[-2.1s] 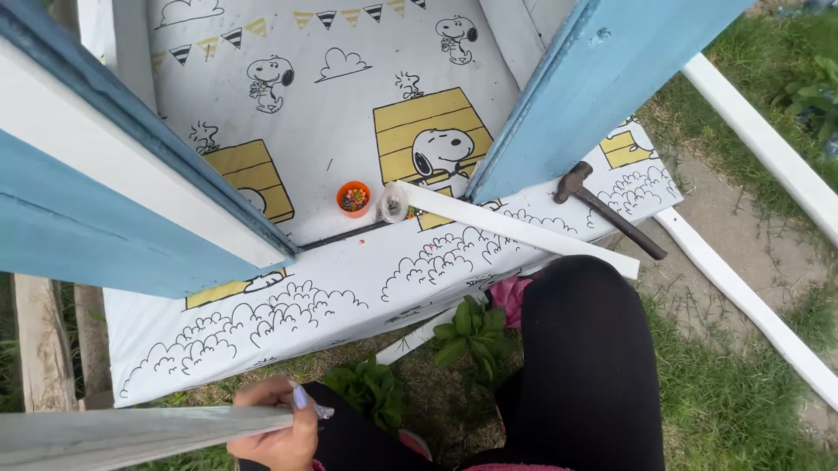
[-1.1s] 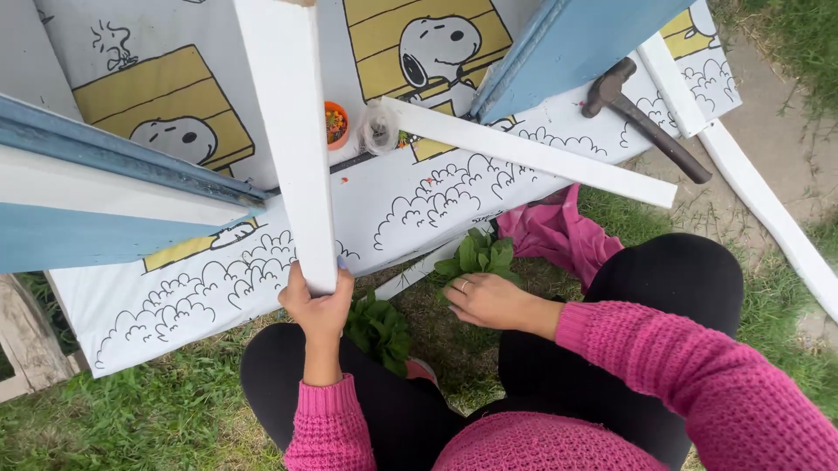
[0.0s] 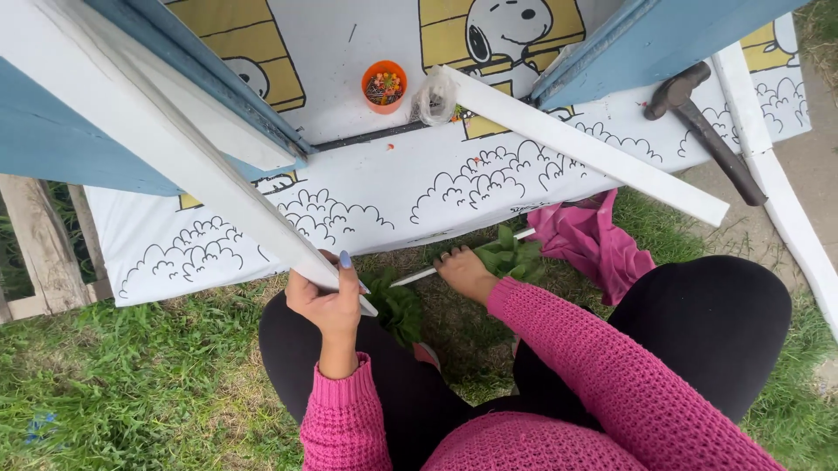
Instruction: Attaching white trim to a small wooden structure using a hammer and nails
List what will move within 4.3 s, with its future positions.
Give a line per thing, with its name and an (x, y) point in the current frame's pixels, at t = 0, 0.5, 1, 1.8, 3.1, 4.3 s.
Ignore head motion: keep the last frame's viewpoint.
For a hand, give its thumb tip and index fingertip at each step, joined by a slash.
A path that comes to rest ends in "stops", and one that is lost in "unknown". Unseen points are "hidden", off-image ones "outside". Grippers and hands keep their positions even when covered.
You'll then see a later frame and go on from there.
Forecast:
long white trim strip: (164, 150) (208, 271) (150, 207) (405, 95) (348, 62) (151, 245)
short white trim strip: (452, 262) (643, 245) (654, 204) (600, 127) (612, 36) (333, 216)
left hand: (340, 256)/(336, 263) (334, 268)/(319, 270) (354, 265)/(335, 263) (448, 226)/(458, 201) (367, 243)/(344, 220) (178, 259)/(160, 224)
right hand: (449, 270)/(440, 262) (586, 263)/(576, 225) (668, 267)/(661, 232) (577, 191)/(557, 161) (637, 163)/(620, 133) (397, 209)/(386, 182)

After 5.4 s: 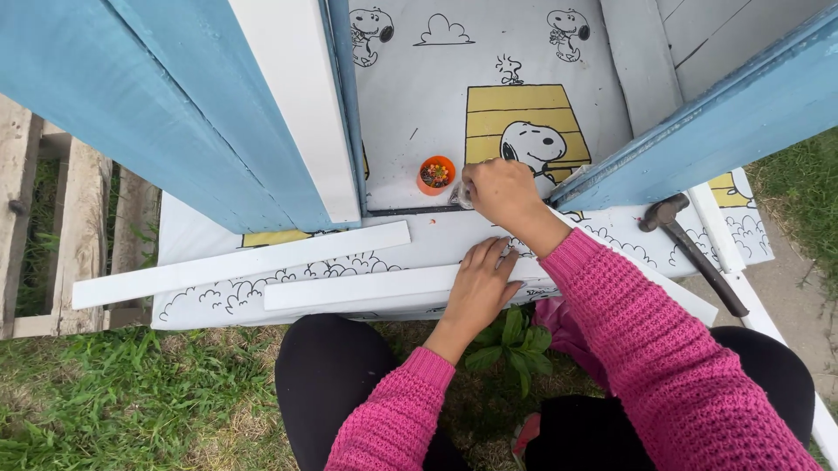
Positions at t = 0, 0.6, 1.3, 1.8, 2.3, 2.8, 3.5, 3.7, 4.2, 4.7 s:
short white trim strip: (412, 281) (418, 275) (379, 276) (362, 275) (365, 270) (359, 273) (376, 279) (372, 282) (376, 287) (376, 291)
small metal nail: hidden hidden hidden hidden hidden hidden hidden (538, 250) (529, 264) (519, 268)
left hand: (519, 279)/(518, 250) (518, 276)/(523, 249) (475, 282)/(486, 255) (470, 279)/(476, 247) (480, 276)/(486, 244) (493, 274)/(496, 245) (530, 261)/(537, 253) (525, 267)/(533, 254) (522, 268)/(529, 261) (517, 269)/(521, 255)
right hand: (479, 179)/(475, 183) (471, 179)/(474, 181) (474, 181)/(472, 184) (476, 182)/(472, 187) (485, 176)/(477, 174) (484, 180)/(481, 171) (546, 262)/(542, 265) (561, 256)/(553, 254) (616, 272)/(605, 263) (638, 290)/(623, 271)

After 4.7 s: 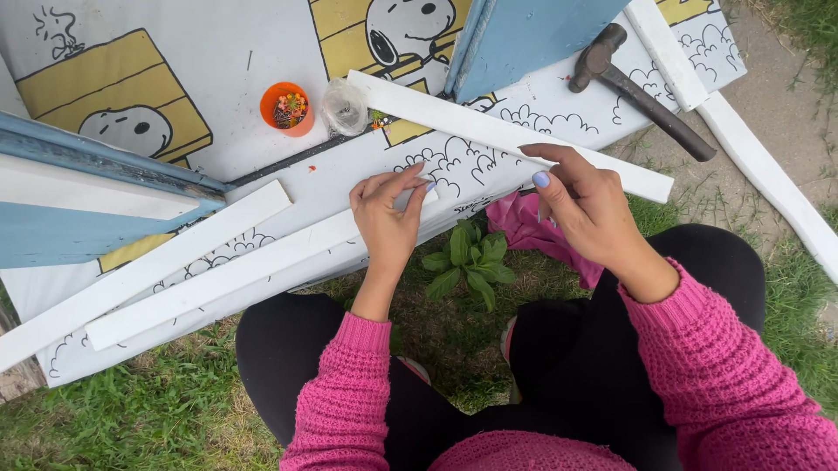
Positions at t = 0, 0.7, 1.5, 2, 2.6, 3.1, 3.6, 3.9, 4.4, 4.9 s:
short white trim strip: (266, 262) (271, 257) (266, 257) (262, 253) (248, 252) (248, 250) (248, 249) (246, 250) (241, 251) (250, 252)
ball-peen hammer: (635, 94) (635, 94) (635, 94) (629, 80) (509, 185) (477, 180) (476, 184) (481, 184) (478, 183) (474, 179)
left hand: (428, 184)/(424, 167) (428, 183)/(409, 184) (426, 181)/(412, 185) (427, 183)/(414, 182) (424, 175)/(407, 181) (421, 176)/(404, 182) (422, 174)/(405, 182) (420, 174)/(406, 179) (384, 177)/(377, 125) (399, 169)/(380, 126)
right hand: (544, 170)/(528, 152) (628, 120)/(617, 93) (696, 56)/(699, 56) (633, 99)/(652, 85) (518, 202)/(543, 202) (479, 197)/(507, 197) (481, 205)/(509, 200) (486, 203)/(512, 197) (484, 199)/(510, 194) (483, 194)/(511, 193)

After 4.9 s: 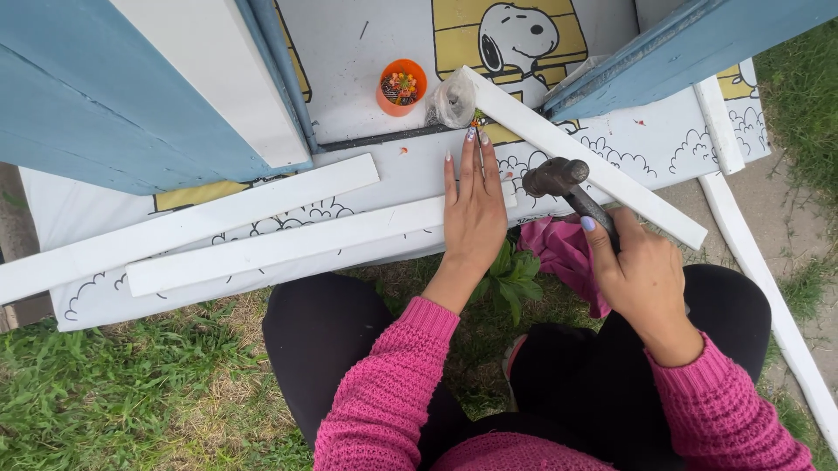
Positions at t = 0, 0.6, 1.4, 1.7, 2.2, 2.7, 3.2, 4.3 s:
short white trim strip: (323, 237) (328, 236) (327, 233) (327, 233) (330, 230) (328, 232) (333, 226) (411, 224)
ball-peen hammer: (584, 207) (569, 214) (560, 222) (622, 211) (611, 221) (615, 220) (633, 225) (632, 227)
left hand: (490, 185)/(486, 141) (500, 187)/(485, 144) (491, 187)/(489, 140) (487, 188)/(488, 141) (487, 187)/(486, 141) (493, 217)/(484, 174) (486, 206)/(461, 177) (542, 209)/(521, 181)
right hand: (588, 222)/(604, 227) (577, 229)/(592, 240) (577, 235)/(587, 241) (616, 231)/(623, 235) (600, 239)/(612, 241) (610, 234)/(603, 242) (630, 240)/(619, 254) (632, 249)/(622, 263)

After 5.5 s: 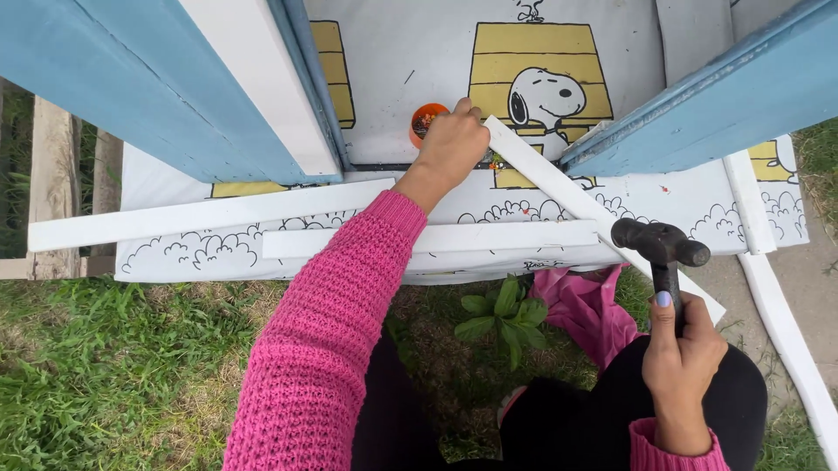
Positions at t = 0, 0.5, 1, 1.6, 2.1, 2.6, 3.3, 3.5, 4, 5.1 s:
ball-peen hammer: (665, 276) (705, 288) (703, 292) (696, 293) (670, 282) (557, 286) (421, 298) (401, 279) (339, 293) (379, 296)
small metal nail: hidden hidden hidden hidden (463, 165) (352, 302) (376, 313) (360, 303) (253, 273) (241, 239)
left hand: (470, 136)/(467, 135) (457, 137)/(464, 134) (462, 143)/(462, 144) (470, 140)/(477, 137) (453, 180)/(449, 163) (344, 313)/(333, 306) (367, 322)/(361, 313) (347, 319)/(344, 306) (251, 291)/(244, 277) (240, 247)/(240, 238)
right hand: (662, 297)/(662, 302) (699, 309)/(688, 313) (696, 313)/(688, 313) (690, 313)/(686, 314) (666, 304)/(662, 303) (555, 303)/(564, 291) (393, 319)/(393, 309) (374, 301)/(380, 297) (321, 307)/(326, 289) (363, 311)/(372, 299)

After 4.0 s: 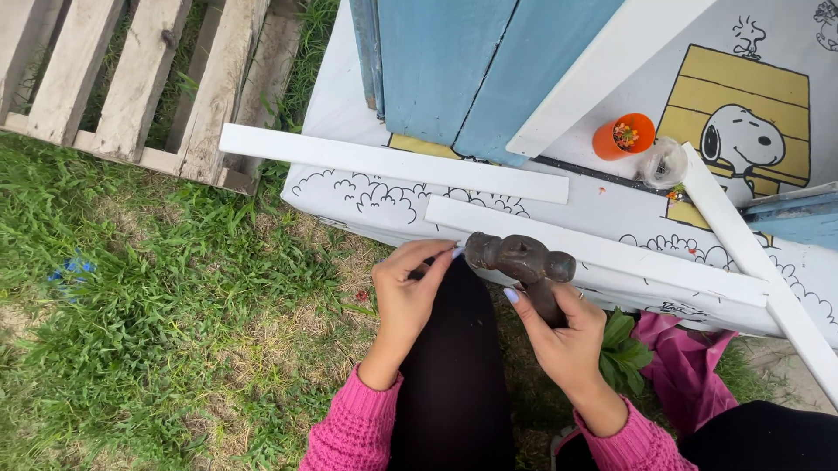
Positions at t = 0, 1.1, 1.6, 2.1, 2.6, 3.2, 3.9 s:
ball-peen hammer: (540, 290) (564, 304) (567, 303) (565, 303) (561, 294) (475, 204) (475, 215)
small metal nail: (460, 246) (437, 207) (436, 207) (433, 202) (436, 204) stops
left hand: (450, 261)/(451, 247) (434, 215)/(436, 206) (435, 209)/(435, 207) (431, 205)/(433, 205) (433, 209)/(434, 208) (429, 215)/(429, 209) (428, 214)/(428, 207)
right hand: (515, 298)/(525, 282) (542, 314)/(553, 305) (548, 310)/(554, 310) (549, 310)/(556, 310) (546, 301)/(555, 302) (493, 225)/(483, 186) (491, 234)/(484, 197)

